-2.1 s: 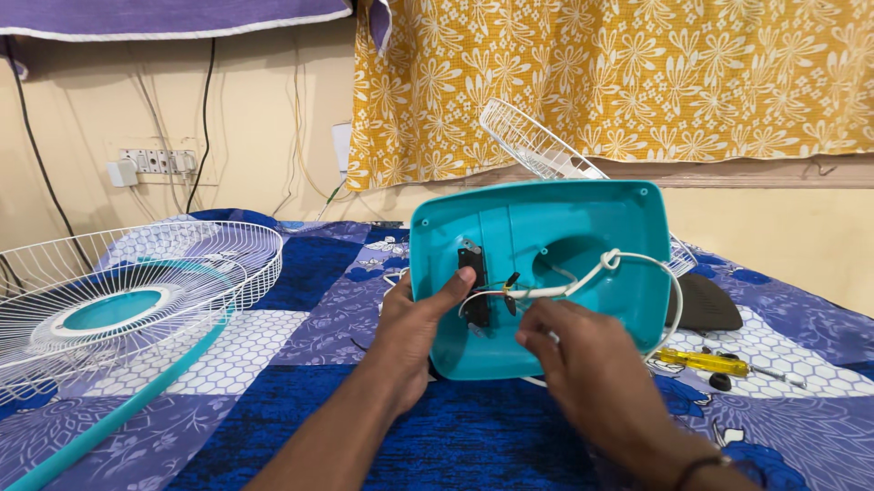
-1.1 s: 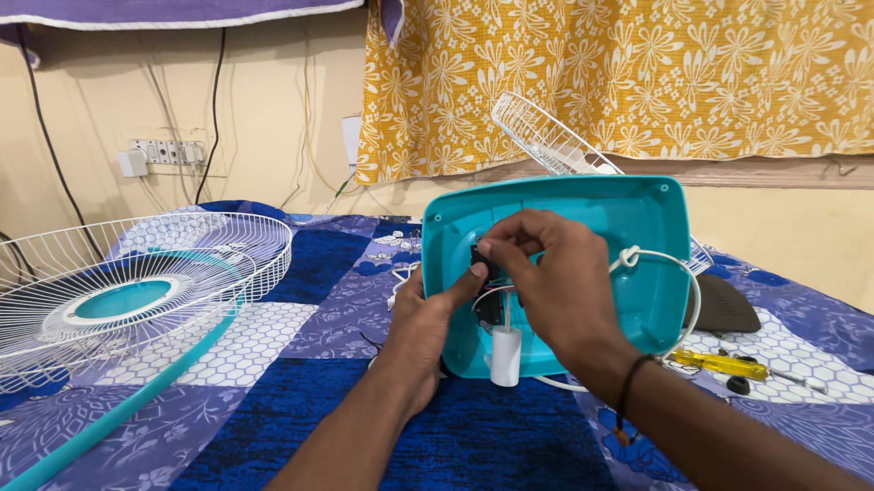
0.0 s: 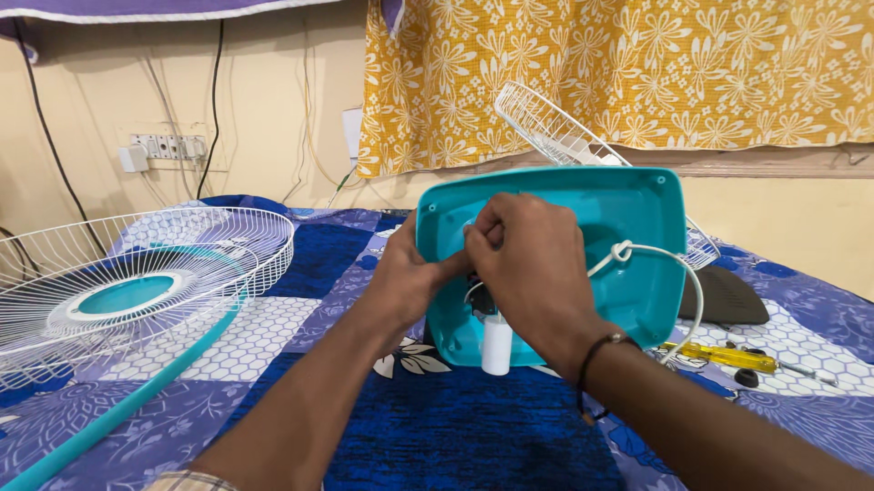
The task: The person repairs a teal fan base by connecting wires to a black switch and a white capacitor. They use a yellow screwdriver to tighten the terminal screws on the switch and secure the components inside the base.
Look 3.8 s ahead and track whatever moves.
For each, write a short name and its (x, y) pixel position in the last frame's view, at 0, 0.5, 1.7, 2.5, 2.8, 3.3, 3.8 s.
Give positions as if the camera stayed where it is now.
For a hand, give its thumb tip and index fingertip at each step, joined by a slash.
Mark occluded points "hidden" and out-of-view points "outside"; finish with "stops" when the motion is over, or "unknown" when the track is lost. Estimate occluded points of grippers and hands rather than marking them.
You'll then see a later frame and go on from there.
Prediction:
left hand: (481, 255)/(470, 219) (479, 259)/(468, 221) (482, 260)/(478, 231) (491, 263)/(486, 237) (490, 265)/(485, 235) (486, 267)/(478, 232) (486, 271)/(474, 226)
right hand: (471, 230)/(484, 232) (462, 235)/(477, 224) (470, 235)/(482, 229) (495, 248)/(484, 246) (498, 251)/(479, 248) (474, 245)/(486, 246) (487, 242)/(503, 219)

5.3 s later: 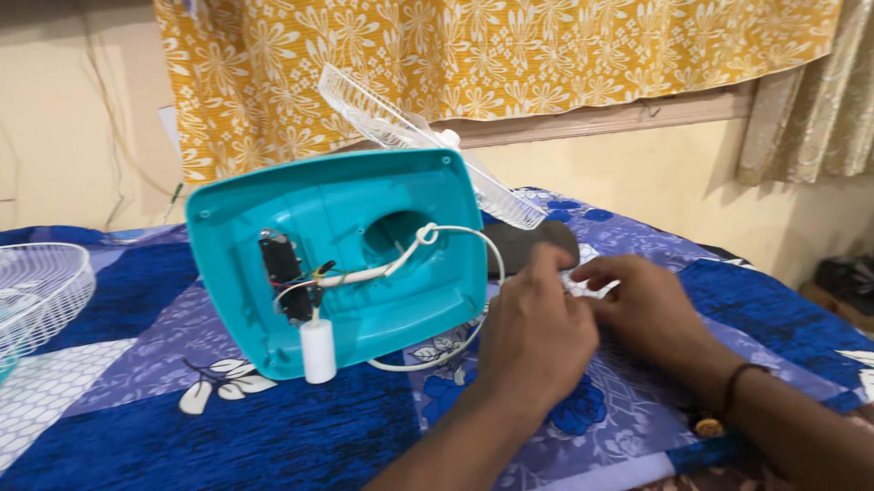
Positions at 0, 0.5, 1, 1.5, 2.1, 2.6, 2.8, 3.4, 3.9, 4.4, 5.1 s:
yellow screwdriver: hidden (557, 264) (605, 251) (607, 260) (603, 262) (566, 281) (560, 301) (566, 304) stops
small silver screw: hidden hidden hidden hidden hidden (541, 274) (544, 272) (552, 273) (553, 276) (570, 259) (422, 290)
left hand: (572, 294)/(560, 262) (540, 302)/(499, 238) (540, 307)/(496, 265) (528, 298)/(535, 280) (542, 295)/(541, 287) (543, 279)/(544, 271) (546, 273)/(545, 263) (553, 273)/(545, 265) (556, 275)/(536, 257) (563, 316)/(544, 282) (224, 325)/(209, 337)
right hand: (577, 301)/(579, 277) (599, 272)/(602, 269) (645, 256)/(642, 255) (646, 255)/(643, 253) (643, 259)/(641, 256) (596, 284)/(601, 279) (575, 302)/(584, 290) (568, 271)/(557, 265) (560, 281)/(552, 277) (576, 271)/(575, 271) (424, 307)/(433, 309)

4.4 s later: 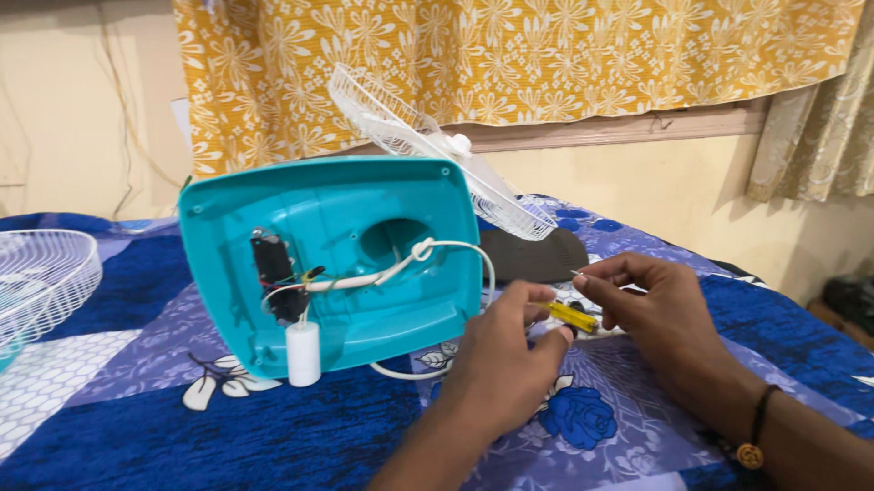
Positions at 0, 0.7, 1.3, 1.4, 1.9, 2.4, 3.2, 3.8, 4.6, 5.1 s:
small silver screw: (575, 273) (416, 303) (362, 323) (352, 327) (303, 345) (268, 348) (261, 342) (264, 346) (255, 344) (254, 345)
left hand: (565, 333)/(546, 296) (216, 331)/(200, 342) (261, 320)/(265, 295) (260, 317)/(267, 294) stops
right hand: (580, 286)/(579, 285) (422, 319)/(431, 321) (250, 395)/(260, 397) (267, 383)/(275, 388) (310, 347)/(322, 336) (269, 351)/(293, 356) (269, 345)/(288, 357) (264, 359)/(312, 372) (255, 350)/(295, 370) (263, 343)/(289, 356)

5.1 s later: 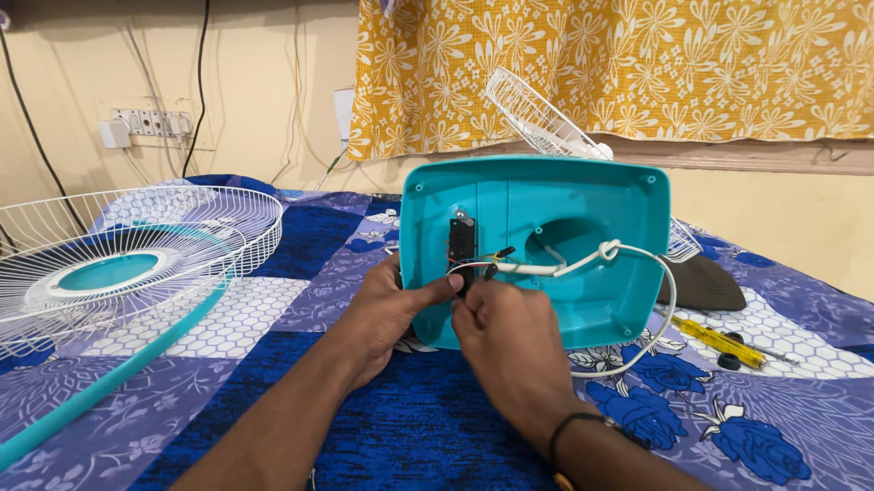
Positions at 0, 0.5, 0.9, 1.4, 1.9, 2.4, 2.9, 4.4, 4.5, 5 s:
yellow screwdriver: (718, 341) (718, 341) (718, 341) (718, 341) (718, 341) (718, 341) hidden (706, 308) (708, 299) (771, 283)
left hand: (460, 283)/(455, 265) (457, 281)/(453, 264) (459, 282)/(453, 263) (458, 278)/(455, 262) (460, 280)/(455, 265) (460, 292)/(436, 251) (539, 265)/(505, 262) (680, 327)/(672, 309) (700, 325)/(671, 309) (698, 318)/(696, 306)
right hand: (455, 303)/(471, 318) (454, 318)/(473, 296) (453, 304)/(470, 308) (460, 311)/(463, 298) (455, 315)/(476, 303) (555, 313)/(568, 319) (664, 307)/(664, 319) (724, 316)/(730, 309) (743, 310)/(748, 305) (819, 283)/(818, 281)

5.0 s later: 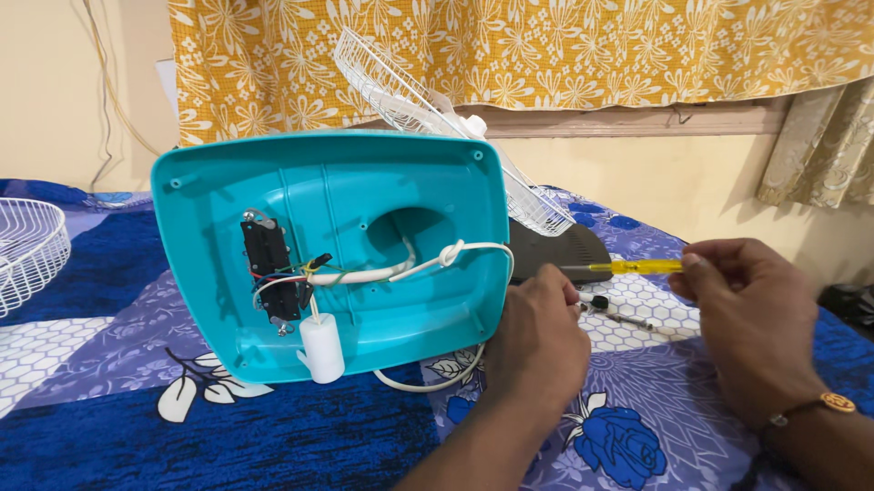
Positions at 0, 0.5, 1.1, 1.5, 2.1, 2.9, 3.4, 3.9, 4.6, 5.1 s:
white cylindrical capacitor: (322, 348) (322, 348) (322, 348) (322, 348) (322, 348) (316, 352) (312, 354) (335, 350) (337, 307) (336, 307)
yellow screwdriver: (639, 267) (587, 305) (586, 335) stops
small silver screw: hidden hidden (585, 292) (589, 294) (601, 290) (562, 301) (465, 302) (415, 321) (388, 311) (378, 308)
left hand: (574, 311)/(571, 297) (573, 302)/(564, 270) (573, 298)/(560, 254) (578, 301)/(565, 255) (587, 315)/(567, 256) (349, 355)/(346, 331) (318, 378)/(267, 397) (336, 363)/(315, 376) (323, 308)/(341, 293) (320, 311)/(346, 293)
right hand: (685, 257)/(685, 255) (609, 304)/(609, 301) (603, 292)/(589, 275) (597, 300)/(586, 299) (606, 299)/(602, 300) (572, 318)/(570, 312) (476, 331)/(477, 309) (419, 343)/(426, 336) (390, 325)/(399, 318) (385, 325)/(388, 318)

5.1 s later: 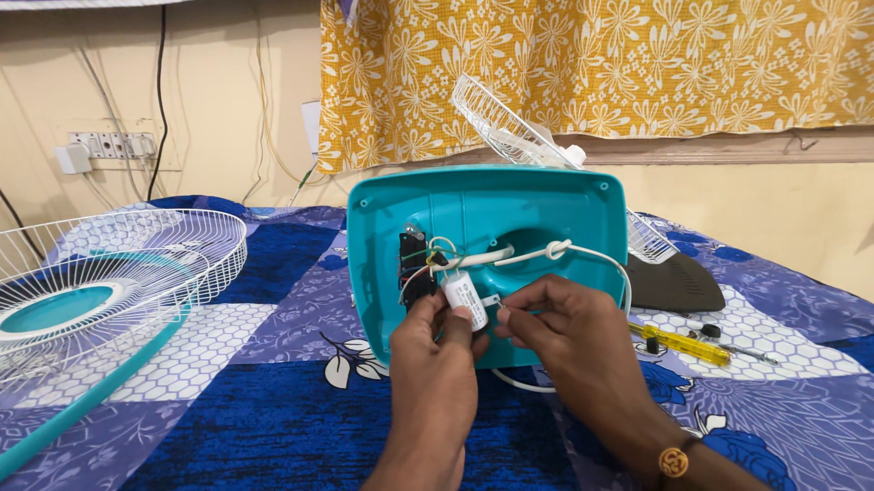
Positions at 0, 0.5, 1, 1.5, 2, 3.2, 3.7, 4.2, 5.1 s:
left hand: (464, 300)/(477, 289) (466, 298)/(473, 277) (481, 302)/(463, 283) (480, 303)/(458, 281) (480, 303)/(462, 289) (474, 297)/(461, 285) (477, 302)/(463, 283) (474, 295)/(463, 289) (484, 300)/(463, 294)
right hand: (507, 318)/(507, 313) (500, 316)/(501, 316) (500, 306)/(502, 312) (487, 304)/(499, 325) (499, 315)/(505, 305) (496, 319)/(502, 295) (496, 308)/(509, 311) (494, 305)/(511, 308) (491, 298)/(502, 322)

